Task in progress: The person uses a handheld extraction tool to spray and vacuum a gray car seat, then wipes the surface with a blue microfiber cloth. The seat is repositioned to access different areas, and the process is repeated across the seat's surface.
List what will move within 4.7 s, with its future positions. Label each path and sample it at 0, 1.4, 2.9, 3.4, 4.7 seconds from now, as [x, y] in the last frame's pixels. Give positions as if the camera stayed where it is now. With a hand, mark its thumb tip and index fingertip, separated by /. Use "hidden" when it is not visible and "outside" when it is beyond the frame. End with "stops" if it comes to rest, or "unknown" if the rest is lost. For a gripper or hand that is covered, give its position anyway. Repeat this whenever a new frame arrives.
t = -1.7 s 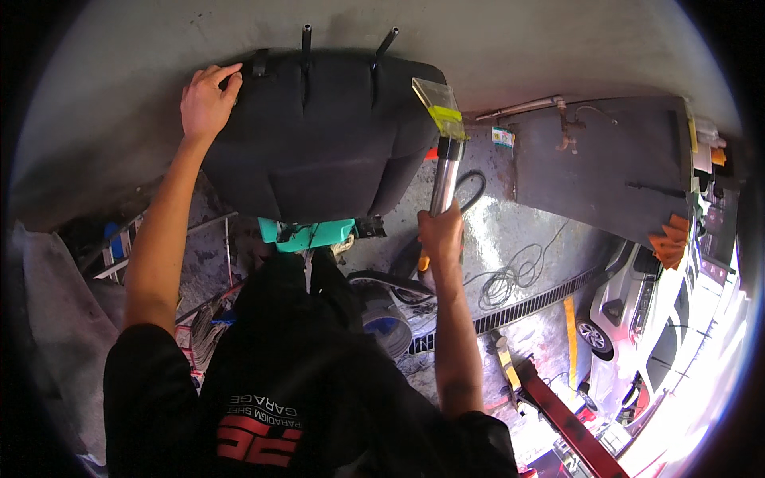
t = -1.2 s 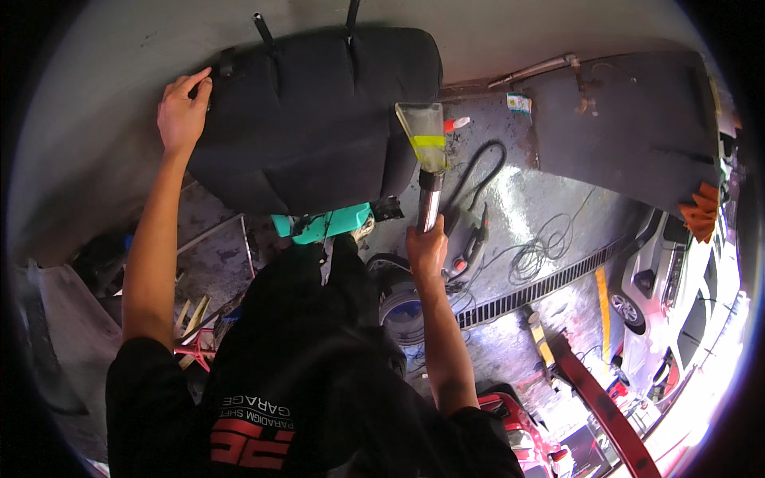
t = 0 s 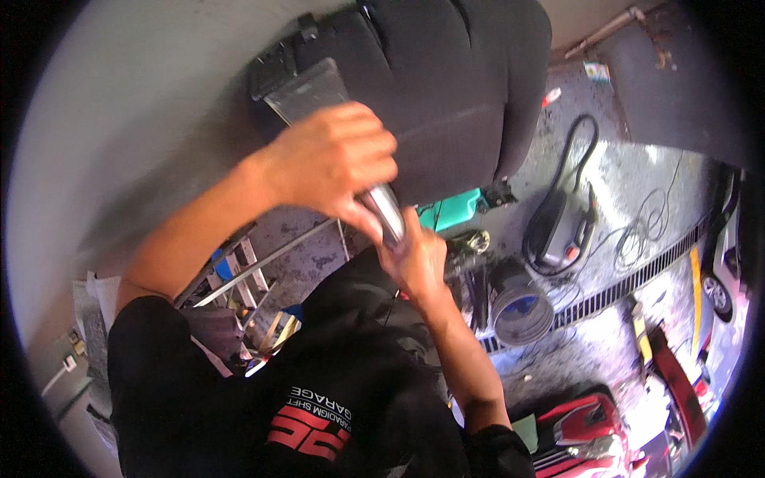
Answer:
extractor wand with clear nozzle and chrome tube: [359, 177] [416, 244] [421, 199] [441, 228] [469, 249]
left hand: [366, 226]/[369, 172] [429, 248]/[424, 238] [440, 204]/[430, 194] [456, 233]/[450, 223] [486, 260]/[478, 247]
right hand: [380, 243]/[399, 224] [423, 270]/[431, 264] [428, 230]/[437, 224] [444, 254]/[452, 252] [462, 281]/[474, 279]

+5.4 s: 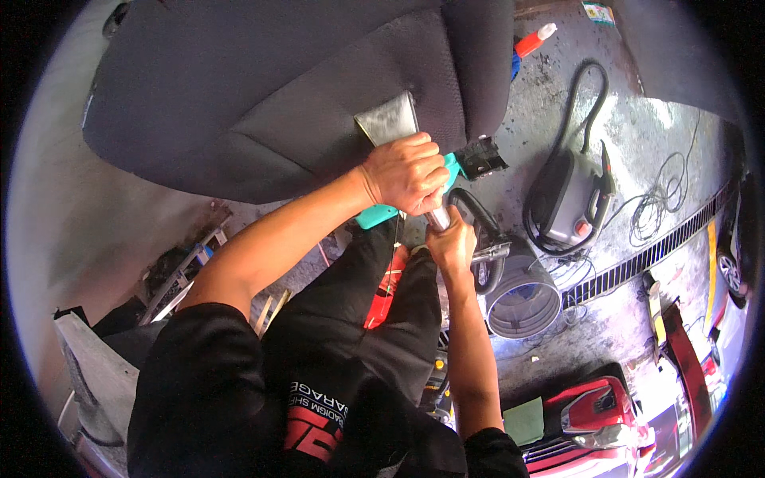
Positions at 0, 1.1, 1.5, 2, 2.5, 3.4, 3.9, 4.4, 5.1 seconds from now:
extractor wand with clear nozzle and chrome tube: [421, 189] [447, 229] [454, 208] [450, 148] [452, 175] [460, 210] [497, 226] [478, 109] [481, 169]
left hand: [437, 187]/[427, 181] [458, 227]/[452, 220] [479, 217]/[469, 201] [469, 142]/[464, 131] [469, 175]/[465, 165] [469, 206]/[467, 199] [528, 235]/[522, 218] [513, 100]/[504, 73] [512, 170]/[505, 150]
right hand: [431, 223]/[443, 220] [451, 269]/[462, 262] [446, 256]/[468, 255] [455, 204]/[466, 195] [458, 224]/[467, 218] [464, 255]/[471, 249] [490, 280]/[502, 270] [476, 178]/[493, 170] [482, 225]/[495, 222]

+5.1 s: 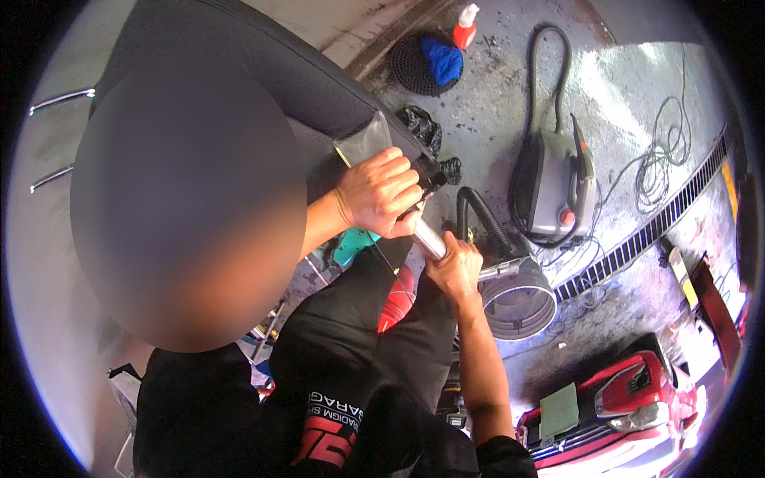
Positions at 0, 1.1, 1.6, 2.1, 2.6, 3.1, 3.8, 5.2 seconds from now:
extractor wand with clear nozzle and chrome tube: [403, 209] outside [393, 50] [453, 129] [495, 119] outside [438, 108] [345, 11]
left hand: [415, 213]/[401, 197] outside [393, 65]/[368, 46] [444, 122]/[442, 111] [489, 113]/[486, 99] outside [427, 106]/[425, 89] [336, 25]/[319, 21]
right hand: [430, 254]/[443, 248] [483, 65]/[473, 27] [466, 81]/[450, 70] [511, 136]/[503, 129] [547, 135]/[538, 117] [388, 28]/[376, 12] [496, 114]/[489, 105] [417, 37]/[408, 28]

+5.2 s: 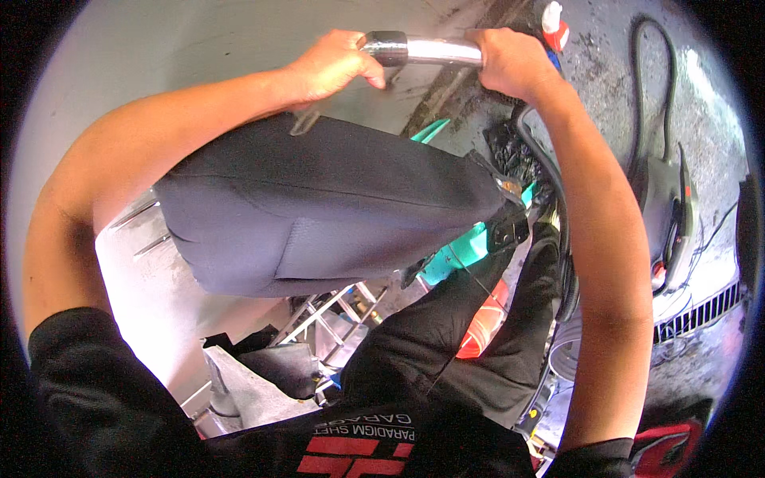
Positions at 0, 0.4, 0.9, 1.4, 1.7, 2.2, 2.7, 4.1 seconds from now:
extractor wand with clear nozzle and chrome tube: [392, 50] [477, 92] [520, 120] [584, 146] [379, 42] [442, 144] [539, 203] [495, 238]
left hand: [379, 79]/[363, 71] [477, 120]/[459, 102] [519, 144]/[503, 123] [574, 152]/[573, 127] [327, 81]/[327, 13] [418, 150]/[424, 123] [534, 200]/[536, 182] [489, 240]/[489, 225]
right hand: [487, 64]/[476, 52] [551, 101]/[550, 91] [581, 124]/[573, 109] [641, 171]/[640, 148] [558, 158]/[531, 90] [531, 176]/[525, 153] [596, 222]/[590, 202] [547, 283]/[554, 264]

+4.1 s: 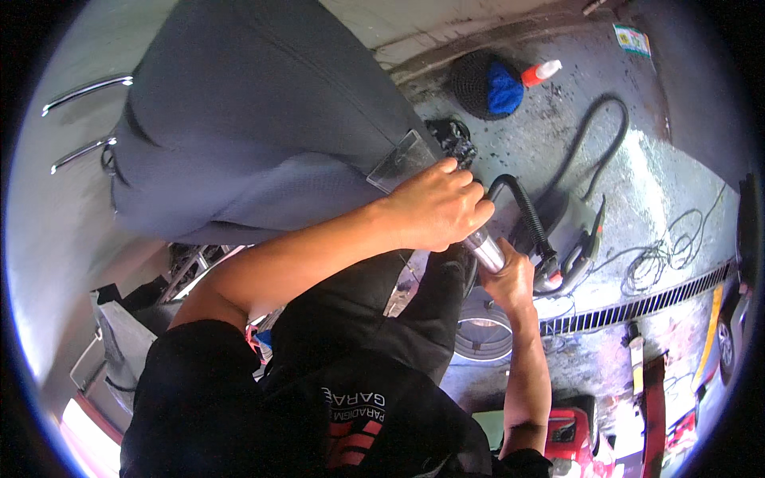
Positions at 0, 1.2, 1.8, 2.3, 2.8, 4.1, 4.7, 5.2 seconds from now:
extractor wand with clear nozzle and chrome tube: [457, 220] [485, 260] [395, 174] [415, 195] [436, 215] [458, 234] [329, 228] [375, 216]
left hand: [467, 221]/[470, 209] [494, 268]/[497, 262] [395, 161]/[394, 154] [422, 195]/[418, 187] [449, 219]/[444, 211] [465, 234]/[465, 228] [314, 262]/[305, 256] [376, 251]/[365, 231]
right hand: [484, 265]/[492, 251] [491, 310]/[501, 295] [422, 245]/[438, 227] [433, 255]/[447, 241] [452, 267]/[463, 259] [469, 276]/[480, 262] [361, 299]/[379, 280] [385, 251]/[401, 241]

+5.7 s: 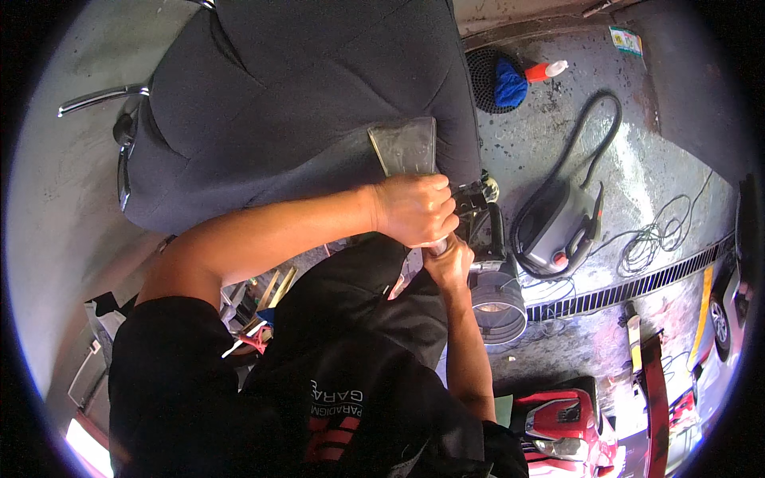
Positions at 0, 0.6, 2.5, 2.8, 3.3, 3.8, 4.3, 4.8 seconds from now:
extractor wand with clear nozzle and chrome tube: [423, 210] [434, 226] [440, 253] [365, 229] [393, 201] [405, 215] [414, 225] [428, 236]
left hand: [436, 235]/[429, 219] [446, 244]/[441, 231] [454, 274]/[450, 262] [399, 253]/[386, 242] [414, 220]/[404, 210] [424, 230]/[416, 221] [431, 239]/[425, 229] [441, 246]/[436, 238]
right hand: [424, 245]/[437, 232] [432, 254]/[441, 246] [439, 284]/[449, 276] [390, 273]/[406, 261] [411, 236]/[421, 230] [418, 246]/[428, 237] [422, 255]/[433, 243] [431, 262]/[440, 256]

